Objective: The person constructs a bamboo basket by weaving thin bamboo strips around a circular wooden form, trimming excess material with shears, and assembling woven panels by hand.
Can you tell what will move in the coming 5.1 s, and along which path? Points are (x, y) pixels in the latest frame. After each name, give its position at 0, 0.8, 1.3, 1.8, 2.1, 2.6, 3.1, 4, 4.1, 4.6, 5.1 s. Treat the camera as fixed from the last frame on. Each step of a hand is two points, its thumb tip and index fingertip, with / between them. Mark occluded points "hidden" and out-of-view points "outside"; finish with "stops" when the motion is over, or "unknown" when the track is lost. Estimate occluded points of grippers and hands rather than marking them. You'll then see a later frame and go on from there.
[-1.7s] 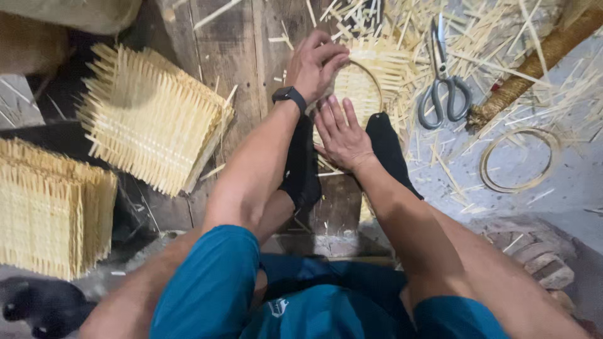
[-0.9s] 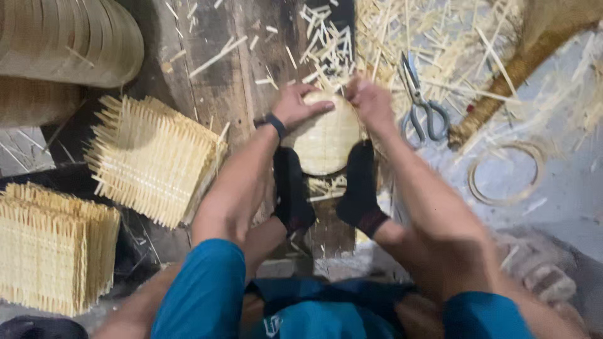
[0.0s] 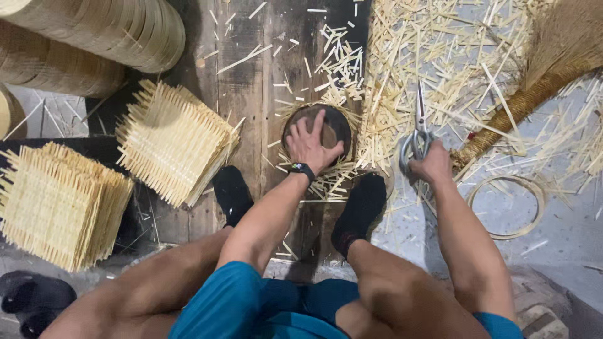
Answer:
metal shears: (420, 134) (367, 162) (380, 144) (385, 143) (376, 139) (374, 134) (378, 140) (379, 141) (382, 142) (380, 136) (378, 136)
dark round wooden form: (318, 134) (323, 132) (326, 139) (327, 142) (327, 147) (324, 139) (322, 145) (317, 145) (317, 143) (320, 139) (321, 138)
round woven bamboo tray: (318, 136) (322, 135) (326, 141) (326, 144) (327, 149) (324, 141) (322, 147) (317, 147) (317, 145) (320, 140) (321, 139)
left hand: (343, 145)/(321, 108) (340, 155)/(324, 112) (342, 160)/(336, 119) (330, 168)/(345, 130) (324, 173)/(350, 139) (336, 166)/(329, 117) (333, 177)/(337, 128) (322, 182)/(341, 133) (337, 177)/(336, 126) (337, 169)/(339, 125) (335, 168)/(339, 125)
right hand: (418, 159)/(432, 144) (353, 170)/(359, 180) (381, 160)/(399, 149) (391, 150)/(406, 144) (380, 151)/(400, 139) (379, 149)/(397, 140) (391, 151)/(401, 141) (387, 152)/(402, 144) (386, 154)/(403, 145) (386, 148)/(402, 136) (383, 148)/(401, 136)

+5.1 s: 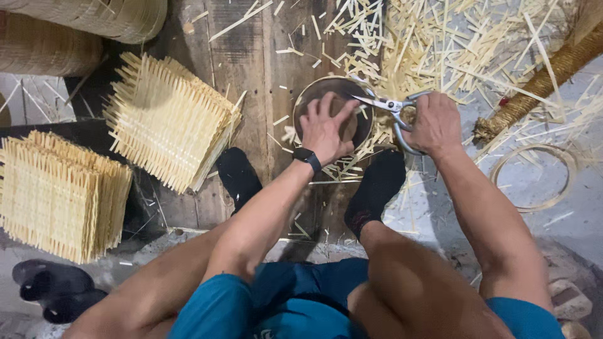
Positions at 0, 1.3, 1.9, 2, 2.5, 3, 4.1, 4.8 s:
metal shears: (394, 106) (389, 109) (389, 111) (397, 116) (428, 152) (458, 96) stops
dark round wooden form: (334, 114) (332, 125) (331, 128) (331, 130) (334, 115) (338, 129) (337, 135) (340, 120)
round woven bamboo tray: (334, 115) (332, 126) (332, 129) (331, 131) (334, 116) (339, 128) (338, 135) (339, 120)
left hand: (349, 146)/(354, 99) (338, 161)/(354, 140) (341, 154)/(345, 148) (345, 151)/(351, 141) (362, 123)/(352, 108) (348, 132)/(325, 107) (307, 128)/(306, 123) (322, 145)/(324, 140)
right hand: (401, 121)/(422, 107) (400, 122)/(416, 111) (399, 127)/(414, 113) (412, 124)/(424, 116) (435, 162)/(442, 160) (442, 124)/(475, 111) (372, 140)/(373, 138) (365, 144)/(364, 151)

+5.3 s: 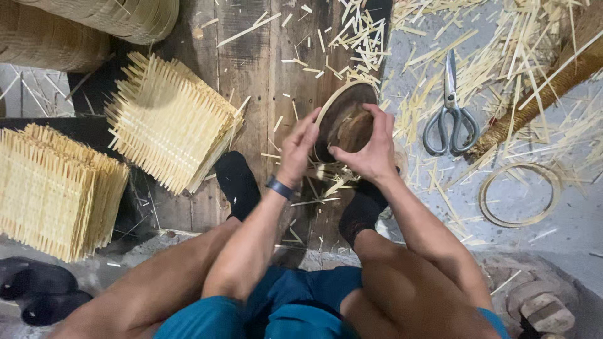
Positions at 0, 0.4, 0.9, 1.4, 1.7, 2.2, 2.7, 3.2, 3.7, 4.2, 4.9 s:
dark round wooden form: (350, 124) (350, 125) (407, 138) (399, 135) (396, 137) (374, 152) (340, 110) (327, 108) hidden hidden hidden
round woven bamboo tray: (345, 121) (335, 109) (310, 121) (299, 112) (266, 15) outside outside stops
woven bamboo panel: (172, 122) (172, 122) (172, 122) (172, 122) (172, 122) (172, 122) (159, 105) (230, 99) (331, 110) (326, 111) (320, 105)
left hand: (321, 129)/(323, 110) (318, 121)/(320, 108) (284, 97)/(281, 93) (336, 143)/(334, 123) (268, 80)/(279, 63) (240, 12)/outside (203, 151)/(162, 105) (240, 131)/(238, 116) (292, 116)/(270, 96) (286, 118)/(263, 95) (311, 153)/(333, 125)
right hand: (333, 151)/(367, 107) (345, 145)/(369, 119) (427, 149)/(414, 130) (421, 144)/(408, 124) (421, 147)/(408, 126) (402, 153)/(384, 147) (380, 131)/(359, 128) (372, 133)/(360, 142) (362, 122)/(369, 120) (359, 122)/(369, 117) (464, 147)/(472, 151)

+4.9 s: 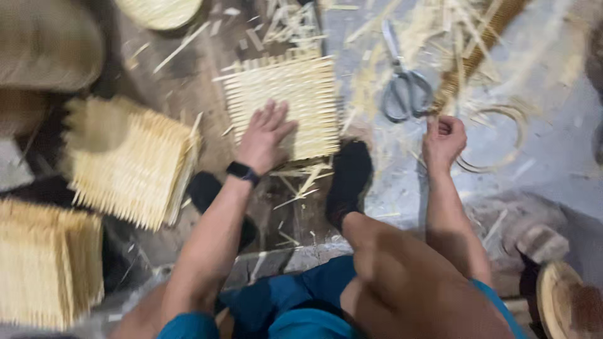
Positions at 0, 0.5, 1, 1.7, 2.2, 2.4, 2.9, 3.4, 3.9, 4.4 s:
thin bamboo hoop: (488, 138) (483, 148) (365, 134) (337, 182) (314, 117) (330, 141) (283, 113) (294, 115) stops
left hand: (285, 155)/(299, 123) (290, 158)/(298, 125) (326, 93)/(334, 95) (296, 104)/(300, 146) (241, 97)/(253, 103) (281, 99)/(284, 108) (222, 97)/(233, 112) (256, 121)/(251, 115) (259, 123)/(250, 118) (261, 123)/(252, 119)
right hand: (430, 117)/(439, 119) (451, 163)/(453, 164) (349, 193)/(349, 177) (307, 147)/(303, 135) (380, 81)/(360, 96) (367, 93)/(359, 111) (337, 102)/(329, 103) (329, 108)/(332, 102) (331, 111)/(333, 104) (338, 108)/(342, 106)

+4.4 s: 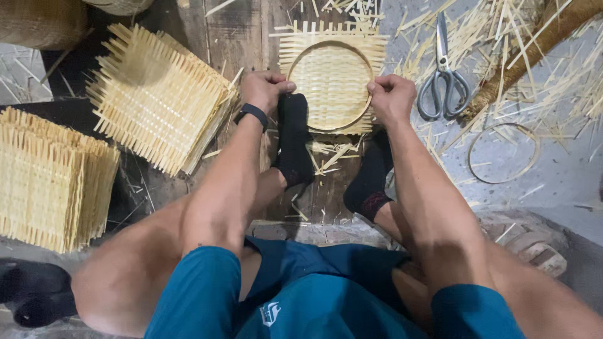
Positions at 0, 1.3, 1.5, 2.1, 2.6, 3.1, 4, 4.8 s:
metal shears: (442, 71) (442, 71) (442, 71) (442, 71) (427, 69) (421, 85) (439, 77) (382, 90)
dark round wooden form: hidden hidden hidden hidden (318, 82) (321, 73) (325, 81) (333, 75)
woven bamboo panel: (330, 80) (334, 64) (320, 75) (333, 65) (323, 84) (324, 71) (326, 80) (334, 73)
thin bamboo hoop: (330, 86) (330, 78) (321, 80) (331, 66) (320, 84) (321, 74) (325, 82) (333, 76)
left hand: (292, 87)/(283, 82) (325, 37)/(327, 36) (325, 37)/(326, 41) (341, 51)/(339, 19) (323, 120)/(324, 90) (344, 98)/(332, 45) (334, 118)/(345, 75) (364, 93)/(329, 49)
right hand: (373, 85)/(376, 83) (321, 94)/(323, 68) (334, 38)/(332, 32) (477, 30)/(475, 25) (417, 105)/(430, 88) (398, 108)/(410, 108) (400, 94)/(403, 96) (387, 105)/(402, 95)

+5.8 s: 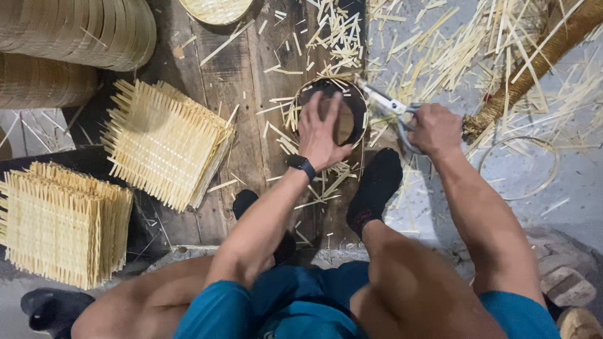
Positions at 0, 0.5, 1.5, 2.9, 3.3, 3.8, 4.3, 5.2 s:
metal shears: (397, 108) (390, 106) (378, 106) (385, 109) (382, 112) (384, 119) (420, 101) (420, 101)
dark round wooden form: (331, 115) (332, 118) (330, 120) (328, 121) (328, 124) (332, 128) (332, 131) (334, 134)
woven bamboo panel: (331, 117) (332, 119) (330, 121) (328, 122) (327, 125) (332, 129) (332, 132) (334, 135)
thin bamboo hoop: (331, 116) (332, 119) (330, 121) (328, 122) (327, 125) (332, 129) (332, 132) (334, 135)
left hand: (346, 149)/(345, 96) (333, 154)/(351, 107) (348, 145)/(338, 101) (340, 151)/(347, 102) (337, 160)/(355, 113) (337, 159)/(361, 119) (338, 95)/(332, 90) (303, 131)/(300, 128)
right hand: (406, 131)/(423, 123) (407, 119)/(419, 112) (382, 124)/(407, 109) (393, 130)/(413, 121) (396, 124)/(406, 115) (395, 121)/(409, 112) (377, 133)/(390, 121) (367, 134)/(367, 134)

